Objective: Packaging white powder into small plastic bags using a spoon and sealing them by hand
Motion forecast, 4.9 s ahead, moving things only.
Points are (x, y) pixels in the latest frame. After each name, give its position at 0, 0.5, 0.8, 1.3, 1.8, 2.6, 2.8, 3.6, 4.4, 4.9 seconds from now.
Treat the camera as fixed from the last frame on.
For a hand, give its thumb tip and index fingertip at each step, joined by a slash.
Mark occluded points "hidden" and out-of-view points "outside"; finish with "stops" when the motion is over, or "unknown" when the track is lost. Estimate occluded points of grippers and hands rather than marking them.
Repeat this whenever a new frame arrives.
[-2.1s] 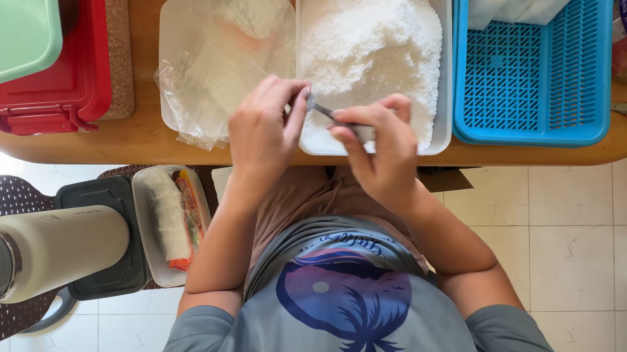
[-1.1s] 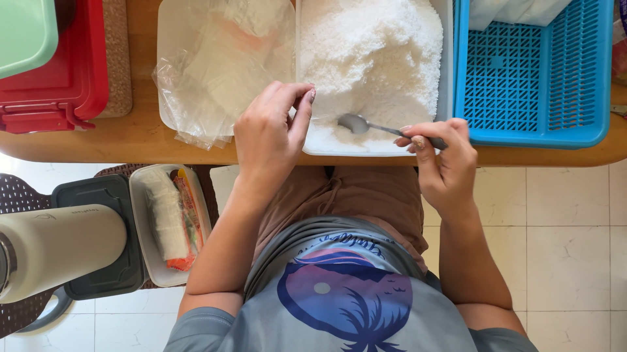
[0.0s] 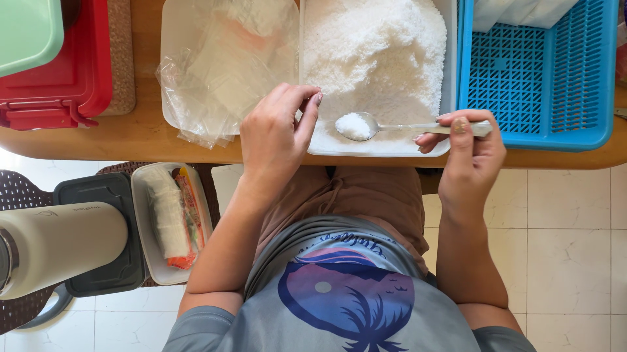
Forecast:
metal spoon: (407, 127) (393, 127) (380, 134) (373, 126) (323, 113) (370, 131) (378, 132) (408, 127) (392, 128) (386, 127)
left hand: (315, 97)/(319, 97) (319, 99)/(321, 99) (325, 103)/(327, 102) (326, 106)/(327, 105) (301, 87)/(304, 84) (310, 94)/(315, 92) (309, 94)/(315, 95) (316, 96)/(320, 98) (327, 105)/(329, 104) (329, 103)/(328, 105)
right hand: (464, 118)/(445, 126) (440, 130)/(427, 132) (410, 140)/(404, 140) (392, 127)/(390, 128) (337, 136)/(328, 128) (394, 135)/(380, 133) (408, 122)/(391, 128) (467, 119)/(447, 126) (423, 137)/(413, 134) (408, 129)/(402, 129)

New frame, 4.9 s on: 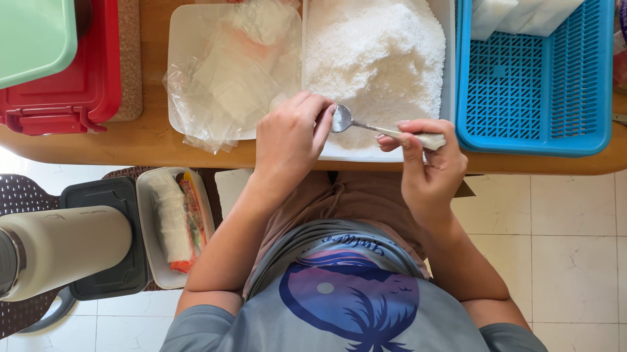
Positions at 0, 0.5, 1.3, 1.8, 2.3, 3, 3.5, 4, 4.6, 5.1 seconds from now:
metal spoon: (384, 131) (366, 119) (327, 106) (437, 129) (448, 131) (445, 150) stops
small clear plastic bag of white powder: hidden hidden hidden (265, 65) (304, 73) (362, 155) (378, 133) (358, 132) (345, 124) (345, 152)
left hand: (330, 108)/(329, 110) (327, 105)/(329, 104) (275, 80)/(271, 42) (223, 6)/(212, 15) outside (427, 149)/(468, 49) (373, 179)/(378, 138) (371, 162)/(374, 137) (337, 156)/(347, 129) (342, 187)/(351, 164)
right hand: (407, 134)/(401, 134) (380, 122)/(379, 121) (352, 123)/(343, 125) (467, 125)/(460, 116) (470, 119)/(530, 100) (343, 158)/(335, 133) (340, 173)/(331, 168) (339, 176)/(347, 185) (464, 114)/(485, 75) (417, 103)/(411, 100)

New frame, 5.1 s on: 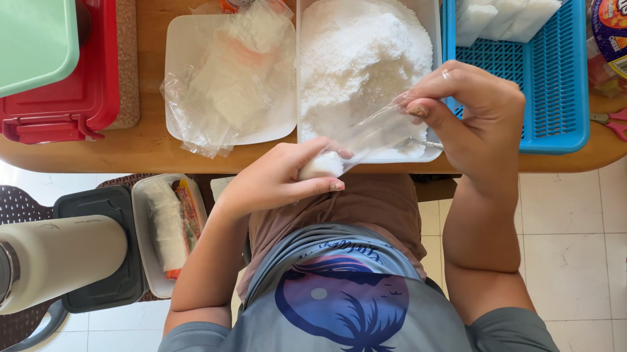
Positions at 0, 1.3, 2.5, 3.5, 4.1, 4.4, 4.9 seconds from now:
small clear plastic bag of white powder: (343, 152) (312, 129) (324, 127) stops
left hand: (340, 185)/(348, 164) (295, 139)/(273, 134) (287, 116)/(273, 123) (299, 136)/(279, 124) (289, 118)/(274, 123) (295, 131)/(275, 123) (294, 127)/(270, 128)
right hand: (410, 102)/(404, 100) (372, 127)/(381, 132) (364, 135)/(370, 139) stops

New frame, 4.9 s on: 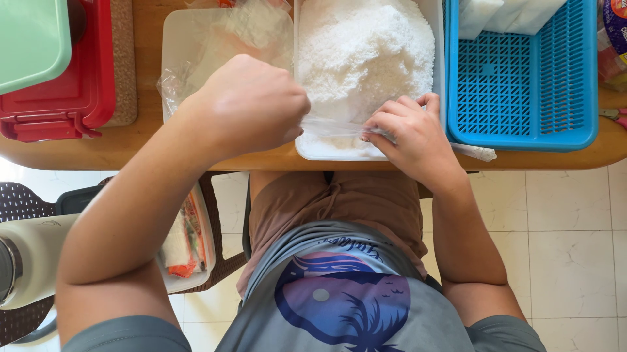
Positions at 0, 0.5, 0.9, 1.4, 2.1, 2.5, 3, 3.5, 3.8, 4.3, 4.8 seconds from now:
small clear plastic bag of white powder: (323, 126) (317, 112) (326, 119) (320, 122) (340, 125) (338, 121) (333, 121) (339, 125) (333, 141) (330, 152) (321, 133)
left hand: (292, 124)/(268, 124) (310, 141)/(301, 144) (343, 148)/(351, 128) (315, 92)/(336, 96) (346, 135)/(340, 82) (349, 145)/(343, 96) (342, 145)/(336, 86) (362, 146)/(366, 118) (351, 151)/(359, 138) (333, 182)/(321, 168) (303, 144)/(274, 144)
right hand: (362, 133)/(372, 137) (393, 62)/(399, 65) (333, 107)/(325, 55) (346, 133)/(327, 90) (332, 170)/(333, 144) (334, 162)/(345, 159) (349, 156)/(344, 157) (329, 170)/(337, 154) (376, 161)/(337, 119) (392, 122)/(389, 119) (387, 125)/(396, 126)

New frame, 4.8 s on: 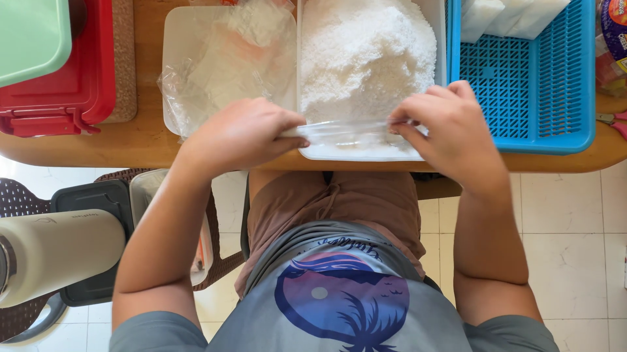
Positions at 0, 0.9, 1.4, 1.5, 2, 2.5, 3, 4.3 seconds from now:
small clear plastic bag of white powder: (323, 132) (332, 128) (337, 128) stops
left hand: (305, 143)/(275, 142) (290, 119)/(277, 124) (290, 117)/(278, 127) (279, 111)/(279, 127) (281, 106)/(282, 127) (280, 104)/(285, 131) (280, 104)/(284, 130) (281, 100)/(283, 126)
right hand: (389, 126)/(398, 127) (374, 132)/(385, 138) (372, 133)/(384, 138) (372, 132)/(384, 136) (371, 132)/(379, 137) (369, 134)/(384, 139) (373, 132)/(380, 136) (365, 136)/(370, 131)

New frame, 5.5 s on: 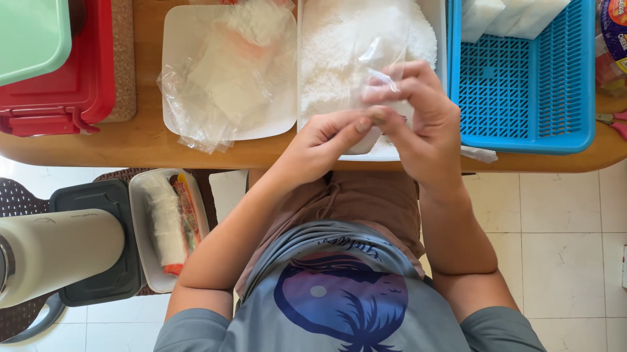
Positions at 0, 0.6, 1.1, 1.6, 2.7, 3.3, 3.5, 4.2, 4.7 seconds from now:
small clear plastic bag of white powder: (367, 108) (347, 125) (349, 130) (331, 127) (345, 131) (347, 121) (342, 119) (365, 147) (337, 136)
left hand: (365, 125)/(386, 122) (327, 93)/(359, 72) (340, 105)/(371, 84) (313, 84)/(344, 67) (340, 102)/(371, 86) (363, 145)/(359, 72) (358, 136)/(362, 85) (361, 180)/(364, 167) (313, 153)/(285, 147)
right hand: (375, 108)/(367, 96) (346, 150)/(349, 150) (338, 150)/(338, 137) (342, 156)/(333, 157) (351, 144)/(337, 137) (335, 163)/(337, 152) (332, 175)/(335, 153) (407, 115)/(396, 106) (403, 133)/(412, 133)

